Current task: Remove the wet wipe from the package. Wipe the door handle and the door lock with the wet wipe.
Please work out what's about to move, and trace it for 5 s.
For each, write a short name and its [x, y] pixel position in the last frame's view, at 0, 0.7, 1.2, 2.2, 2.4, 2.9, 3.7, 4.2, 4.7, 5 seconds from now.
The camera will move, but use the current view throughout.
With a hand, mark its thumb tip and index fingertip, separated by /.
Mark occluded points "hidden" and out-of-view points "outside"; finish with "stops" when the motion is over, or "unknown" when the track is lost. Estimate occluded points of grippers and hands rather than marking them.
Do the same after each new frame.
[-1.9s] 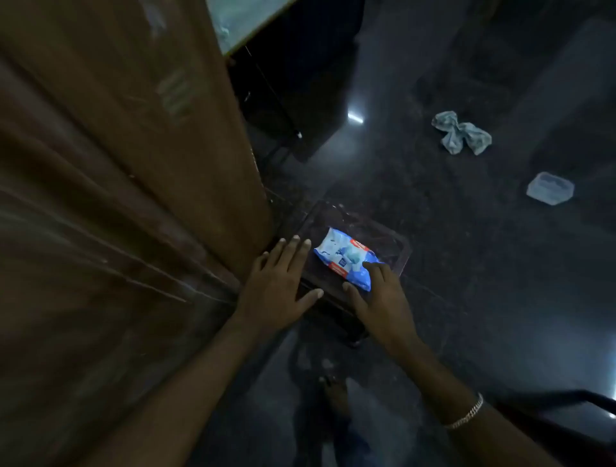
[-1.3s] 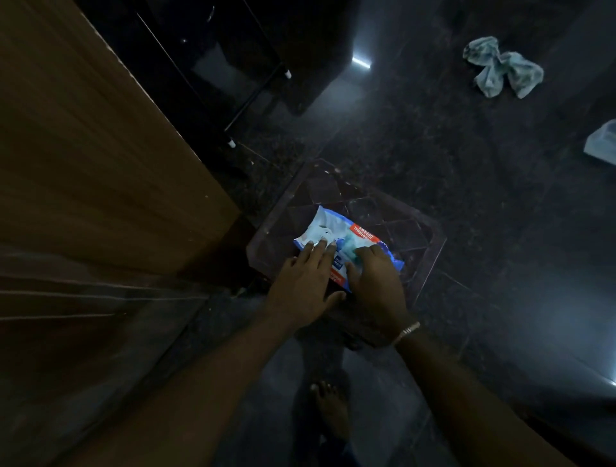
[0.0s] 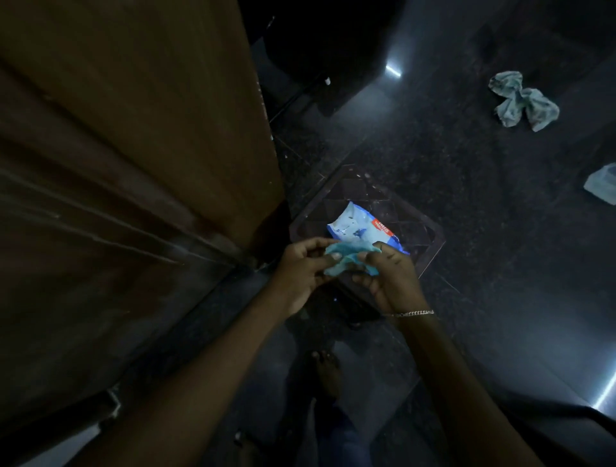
light blue wet wipe: [350, 257] outside hidden outside outside outside outside outside outside outside
left hand: [339, 258]/[342, 248] outside unknown
right hand: [357, 257]/[354, 250] outside unknown

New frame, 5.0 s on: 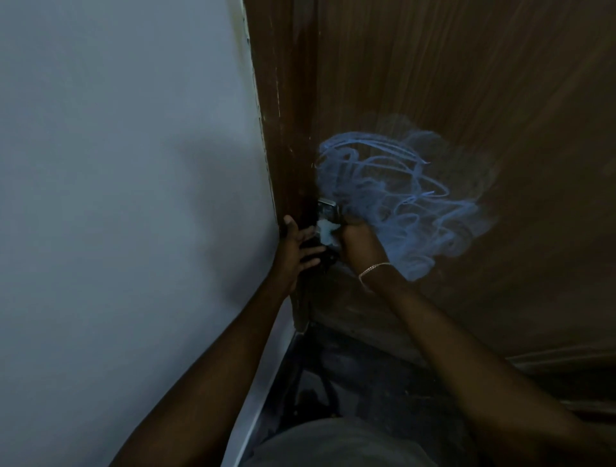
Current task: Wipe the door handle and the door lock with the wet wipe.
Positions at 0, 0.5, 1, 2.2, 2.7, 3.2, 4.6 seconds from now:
light blue wet wipe: [326, 231] [320, 230] [328, 230] [314, 226] [321, 229] stops
right hand: [342, 237]/[337, 233] [327, 237]/[325, 231] [342, 241]/[338, 234] [324, 243]/[320, 227] [328, 235]/[327, 226] [325, 236]/[326, 229] [329, 239]/[332, 235]

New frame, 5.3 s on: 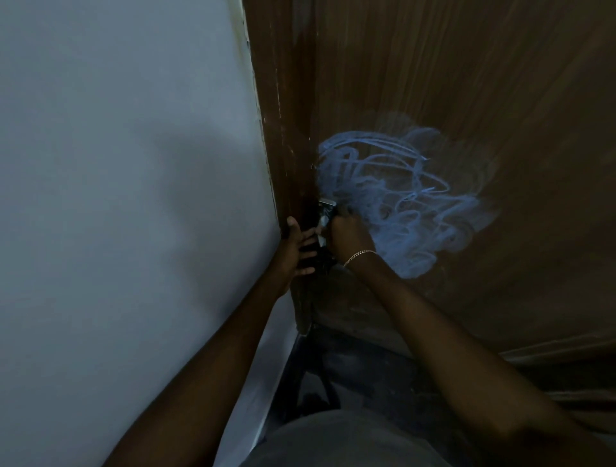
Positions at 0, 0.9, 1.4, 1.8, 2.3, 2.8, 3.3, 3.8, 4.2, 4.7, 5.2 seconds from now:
light blue wet wipe: [322, 234] [323, 229] [324, 227] [349, 255] [332, 241] [346, 245] [354, 248] [367, 235] [318, 197] [314, 207] [328, 200]
left hand: [289, 217]/[318, 229] [287, 227]/[315, 244] [289, 224]/[316, 240] [292, 227]/[320, 244] [293, 226]/[320, 241] [290, 229]/[316, 245] [310, 235]/[315, 236] stops
right hand: [327, 229]/[330, 222] [313, 244]/[319, 243] [337, 230]/[334, 228] [347, 235]/[349, 247] [366, 235]/[339, 243] [377, 246]/[346, 248] [368, 248]/[351, 245] [372, 245]/[366, 240] [330, 212]/[326, 206] [322, 216]/[321, 213] [338, 205]/[337, 204]

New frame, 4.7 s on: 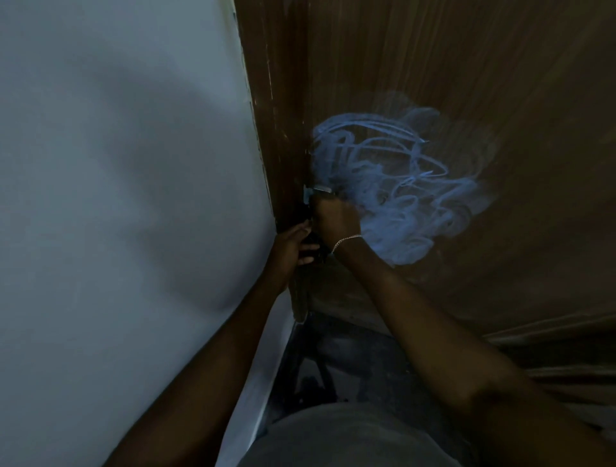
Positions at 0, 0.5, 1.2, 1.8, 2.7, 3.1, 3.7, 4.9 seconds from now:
light blue wet wipe: [308, 195] [322, 187] [332, 199] [333, 199] [374, 234] [343, 252] [337, 260] [323, 258]
left hand: [308, 228]/[310, 220] [307, 227]/[310, 220] [306, 224]/[311, 218] [307, 225]/[311, 218] [306, 232]/[310, 223] [319, 262]/[316, 255] [316, 270]/[317, 263] [314, 271]/[316, 270]
right hand: [317, 204]/[315, 200] [333, 192]/[332, 190] [336, 202]/[337, 208] [334, 204]/[335, 210] [373, 244]/[379, 257] [347, 263]/[348, 255] [343, 259]/[346, 254] [326, 268]/[327, 262]

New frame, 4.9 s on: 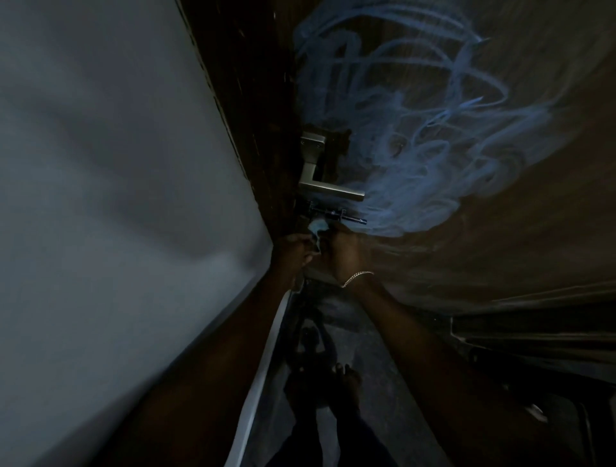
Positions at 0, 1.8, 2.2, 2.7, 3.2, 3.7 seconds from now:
light blue wet wipe: [319, 229] [323, 214] [356, 225] [346, 222] [343, 216] [322, 210]
right hand: [323, 241]/[323, 234] [331, 215]/[334, 217] [371, 223]/[374, 217] [350, 227]/[349, 215] [352, 222]/[348, 215] [329, 223]/[329, 212]

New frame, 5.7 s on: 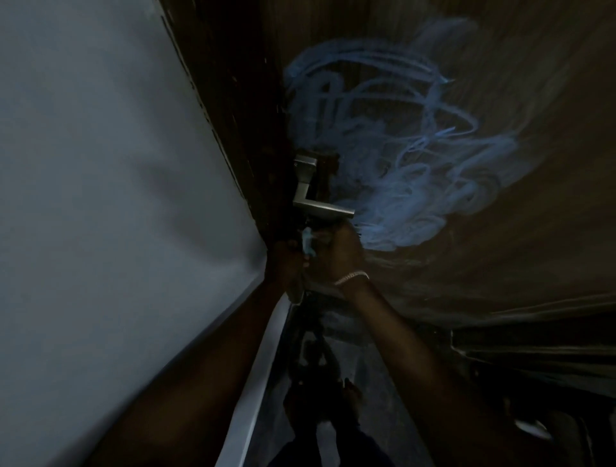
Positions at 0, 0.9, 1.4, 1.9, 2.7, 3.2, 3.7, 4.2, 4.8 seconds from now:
light blue wet wipe: [308, 242] [309, 114] [324, 55] [279, 74] [350, 66] [342, 113] [425, 95] [436, 61] [476, 140]
left hand: [304, 251]/[306, 250] [293, 216]/[300, 216] [290, 214]/[296, 216] [300, 217]/[306, 219] [300, 202]/[308, 207] [299, 203]/[307, 209] [303, 193]/[310, 200] [303, 196]/[309, 203] [313, 189]/[319, 194]
right hand: [315, 234]/[314, 235] [312, 136]/[308, 113] [328, 72]/[330, 56] [292, 96]/[283, 77] [353, 89]/[352, 61] [352, 124]/[347, 111] [443, 99]/[435, 87] [447, 69]/[439, 59] [484, 153]/[478, 138]

